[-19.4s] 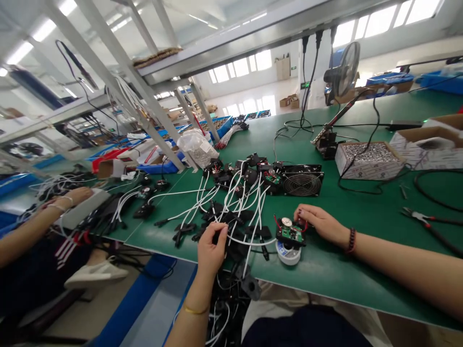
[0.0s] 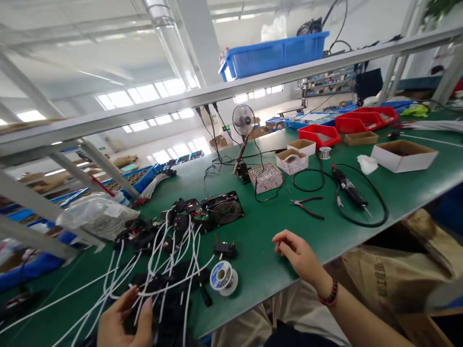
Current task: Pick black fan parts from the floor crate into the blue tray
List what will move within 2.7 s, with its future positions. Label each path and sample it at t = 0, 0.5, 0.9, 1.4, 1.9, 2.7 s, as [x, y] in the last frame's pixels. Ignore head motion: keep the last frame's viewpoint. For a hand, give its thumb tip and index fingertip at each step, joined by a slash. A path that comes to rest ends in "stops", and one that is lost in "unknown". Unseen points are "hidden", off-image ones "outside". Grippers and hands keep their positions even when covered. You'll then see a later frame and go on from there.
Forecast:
white solder wire spool: [224, 279] [231, 279] [257, 260] stops
right hand: [279, 244]/[273, 244] [285, 245]/[281, 245] stops

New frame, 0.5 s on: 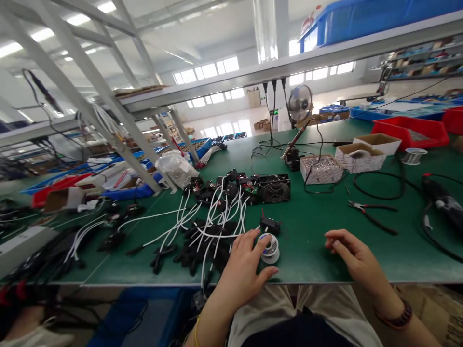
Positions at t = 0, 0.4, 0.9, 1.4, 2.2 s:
white solder wire spool: [268, 249] [294, 243] stops
left hand: [271, 266]/[271, 239] [292, 257]/[294, 234] [221, 250]/[221, 248] [210, 268]/[211, 277] [223, 289]/[230, 289]

